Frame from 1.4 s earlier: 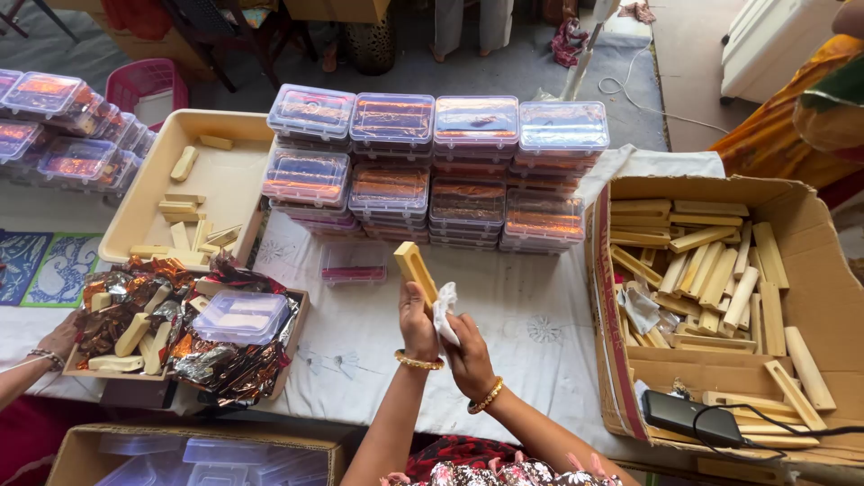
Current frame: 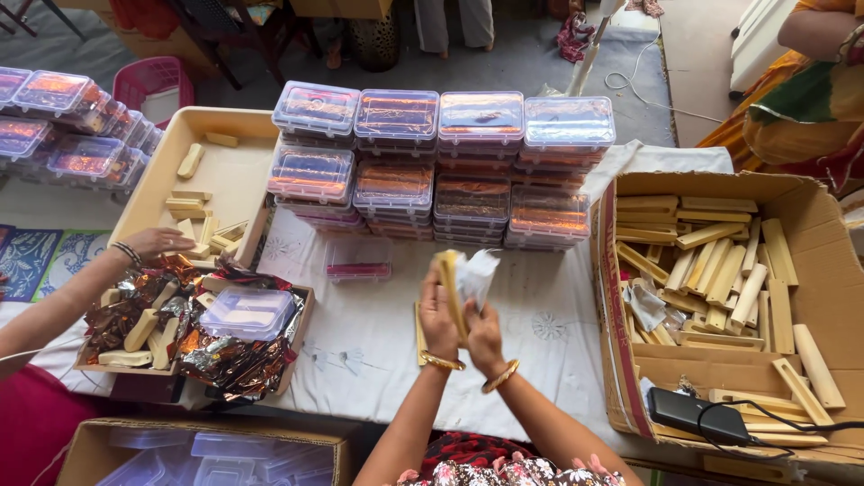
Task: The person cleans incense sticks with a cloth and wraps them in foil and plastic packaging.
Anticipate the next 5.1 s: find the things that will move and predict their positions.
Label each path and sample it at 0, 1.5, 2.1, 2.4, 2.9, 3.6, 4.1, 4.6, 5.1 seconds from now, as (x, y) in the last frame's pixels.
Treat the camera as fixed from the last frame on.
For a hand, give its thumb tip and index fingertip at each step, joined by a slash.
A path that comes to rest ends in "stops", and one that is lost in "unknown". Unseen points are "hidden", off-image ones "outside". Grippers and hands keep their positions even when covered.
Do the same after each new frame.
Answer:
grooved wooden incense holder: (452, 294) (406, 303) (412, 308) (458, 306) stops
grooved wooden incense holder: (420, 333) (420, 333) (420, 333) (420, 333) (421, 322) (471, 293) (420, 310) (455, 331) (444, 284)
white wiping cloth: (475, 277) (455, 307) (451, 299) (480, 275) (496, 287) (482, 247) (447, 306) (439, 296) (461, 286)
left hand: (440, 285)/(436, 264) (400, 287)/(388, 259) (422, 288)/(430, 262) (474, 315)/(462, 290) (428, 344)/(410, 307) (474, 312)/(466, 291) (395, 285)/(397, 278) (435, 308)/(433, 293) (449, 294)/(441, 269)
right hand: (471, 301)/(458, 299) (449, 330)/(444, 313) (460, 320)/(443, 312) (479, 290)/(471, 285) (501, 291)/(495, 289) (490, 254)/(495, 231) (457, 319)/(445, 303) (440, 297)/(430, 270) (462, 303)/(466, 276)

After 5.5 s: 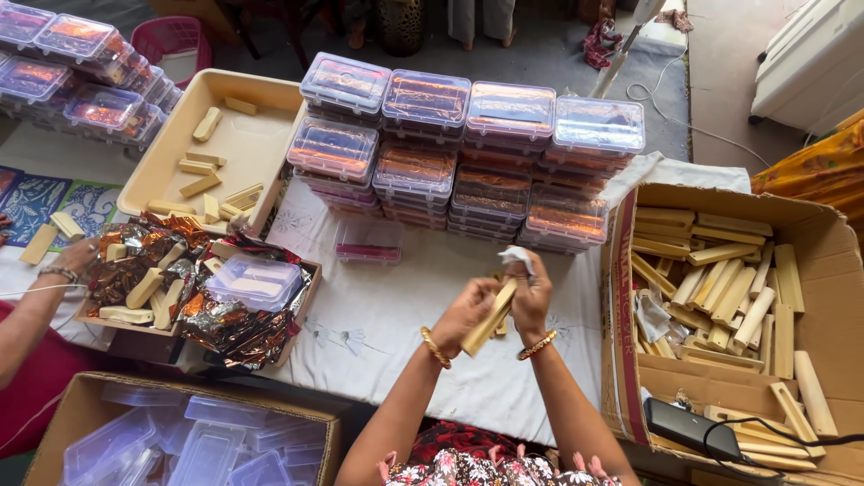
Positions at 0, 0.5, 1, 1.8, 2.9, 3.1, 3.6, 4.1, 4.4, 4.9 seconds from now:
grooved wooden incense holder: (501, 321) (501, 321) (501, 321) (501, 321) (501, 321) (501, 321) (501, 321) (501, 321) (501, 321) (484, 293)
grooved wooden incense holder: (489, 317) (478, 277) (465, 283) (440, 294) (475, 296) (463, 278) (439, 270) (421, 285) (428, 312) (433, 324)
white wiping cloth: (516, 259) (493, 296) (477, 276) (469, 317) (501, 274) (492, 282) (469, 307) (472, 309) (528, 300) (534, 312)
left hand: (492, 296)/(499, 286) (476, 283)/(484, 275) (487, 301)/(489, 283) (426, 272)/(407, 243) (483, 303)/(467, 270) (467, 287)/(453, 256) (438, 272)/(422, 241) (404, 270)/(392, 249) (425, 298)/(420, 285) (432, 317)/(419, 302)
right hand: (515, 263)/(511, 250) (488, 299)/(485, 278) (496, 291)/(493, 253) (465, 343)/(464, 319) (494, 292)/(489, 281) (479, 304)/(473, 290) (462, 329)/(458, 311) (484, 328)/(475, 319) (522, 314)/(545, 288) (486, 324)/(498, 290)

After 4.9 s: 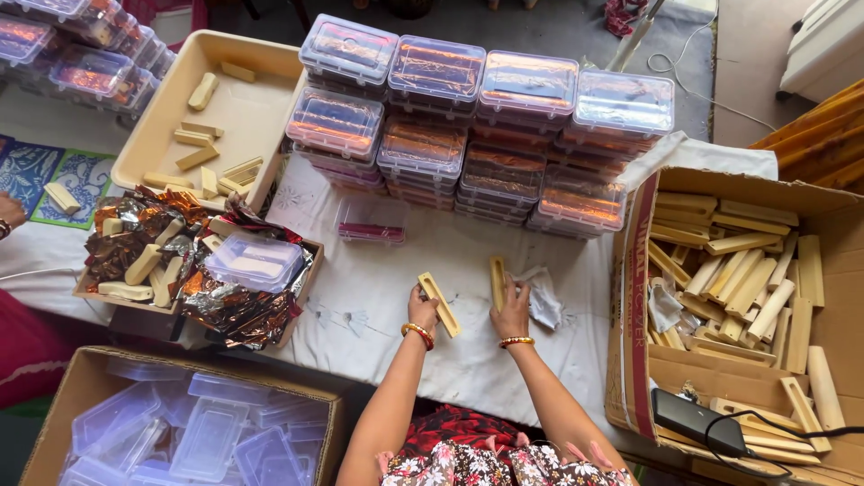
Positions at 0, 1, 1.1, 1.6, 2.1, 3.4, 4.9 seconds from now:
grooved wooden incense holder: (497, 282) (457, 282) stops
grooved wooden incense holder: (439, 305) (455, 294) stops
white wiping cloth: (543, 297) (535, 291) (528, 286) (535, 299) (535, 308) stops
left hand: (437, 297)/(424, 281) (445, 308)/(422, 292) (436, 306)/(417, 292) (447, 284)/(446, 275) (423, 273)/(423, 272) (441, 288)/(442, 283) (302, 290)/(292, 287)
right hand: (493, 307)/(507, 273) (513, 299)/(512, 272) (525, 304)/(530, 279) (532, 322)/(529, 299) (661, 290)/(672, 268) (710, 247)/(721, 232) (504, 322)/(518, 295)

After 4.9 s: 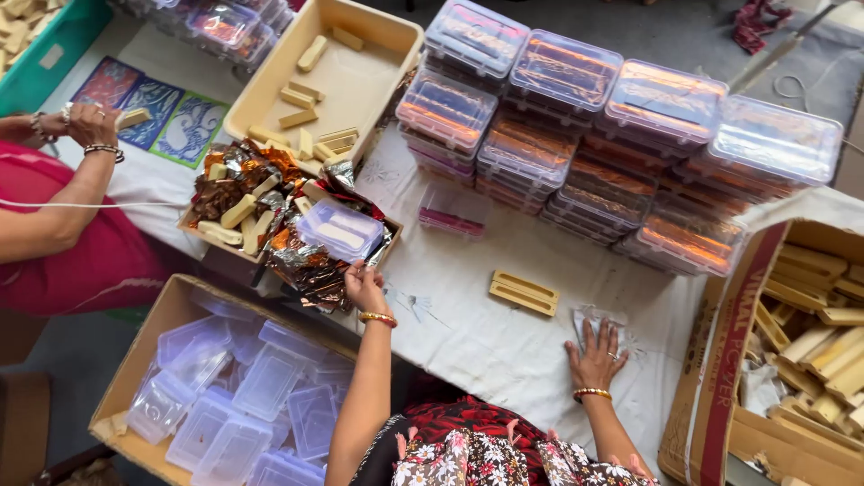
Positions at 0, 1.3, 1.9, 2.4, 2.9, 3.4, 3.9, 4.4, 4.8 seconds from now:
grooved wooden incense holder: (525, 286) (525, 286) (525, 286) (529, 297) (528, 297) (534, 302) (535, 295) (526, 300) (522, 302)
left hand: (370, 267)/(362, 262) (305, 364)/(276, 377) (506, 317)/(512, 285) (496, 303)/(509, 275) (497, 304)/(513, 277) (502, 316)/(514, 284) (495, 315)/(489, 283) (504, 317)/(499, 284) (499, 315)/(501, 286)
right hand: (565, 342)/(586, 317) (571, 354)/(593, 330) (570, 348)/(591, 326) (544, 325)/(553, 291) (543, 327)/(553, 294) (598, 355)/(611, 329) (553, 319)/(559, 288) (558, 307)/(550, 296) (554, 323)/(541, 297)

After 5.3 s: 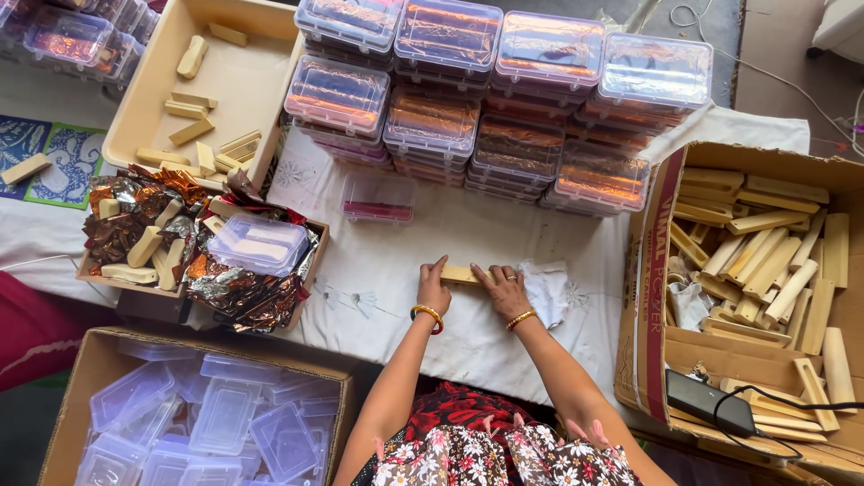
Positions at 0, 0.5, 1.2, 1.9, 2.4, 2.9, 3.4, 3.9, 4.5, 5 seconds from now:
grooved wooden incense holder: (460, 273) (460, 269) (458, 272) (449, 272) (460, 255) (476, 258) (476, 258) (476, 258) (488, 265) (471, 239)
grooved wooden incense holder: (459, 281) (455, 277) (457, 280) (448, 279) (459, 265) (474, 267) (474, 267) (474, 267) (486, 272) (467, 247)
red and silver foil sheet: hidden hidden hidden hidden hidden (263, 204) (258, 205) (355, 211) (436, 235) (476, 258)
left hand: (440, 288)/(446, 255) (446, 261)/(442, 244) (429, 279)/(429, 256) (430, 277)/(433, 257) (350, 274)/(349, 261) (286, 234)/(279, 215) (286, 233)/(274, 208) (396, 256)/(374, 210) (431, 283)/(442, 267) (456, 294)/(470, 290)
right hand: (495, 287)/(472, 263) (471, 293)/(464, 269) (489, 290)/(484, 261) (464, 289)/(460, 259) (475, 272)/(469, 247) (294, 244)/(287, 216) (285, 231)/(279, 211) (414, 225)/(412, 211) (497, 275)/(495, 249) (490, 262)/(485, 236)

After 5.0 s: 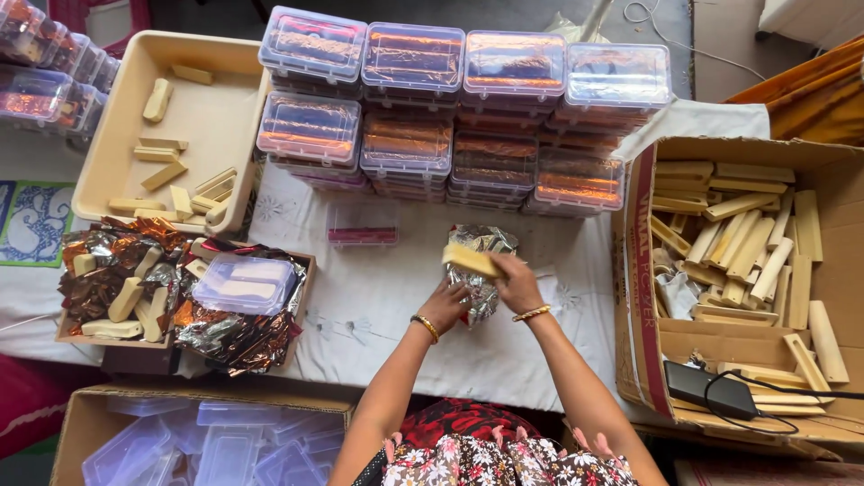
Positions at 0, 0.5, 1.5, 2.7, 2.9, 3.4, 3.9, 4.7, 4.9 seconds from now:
grooved wooden incense holder: (473, 257) (454, 278) (441, 295) (455, 297) (455, 296) hidden hidden hidden hidden
grooved wooden incense holder: (470, 265) (453, 287) (443, 303) (455, 305) (454, 305) hidden hidden hidden hidden
red and silver foil sheet: (478, 274) (448, 275) (444, 277) (440, 283) (444, 288) (450, 301) (453, 293) (452, 285) (448, 281)
left hand: (462, 312)/(475, 306) (424, 320)/(435, 310) (428, 326)/(429, 322) (433, 311)/(428, 307) (432, 309)/(427, 305) (424, 304)/(425, 297) (428, 299)/(421, 293) (448, 313)/(458, 298) (446, 311)/(458, 295)
right hand: (494, 277)/(487, 252) (474, 292)/(466, 271) (464, 303)/(449, 283) (482, 306)/(486, 301) (480, 305)/(486, 300) (483, 302)/(486, 294) (483, 296)/(485, 291) (480, 293)/(485, 285) (471, 317)/(470, 300)

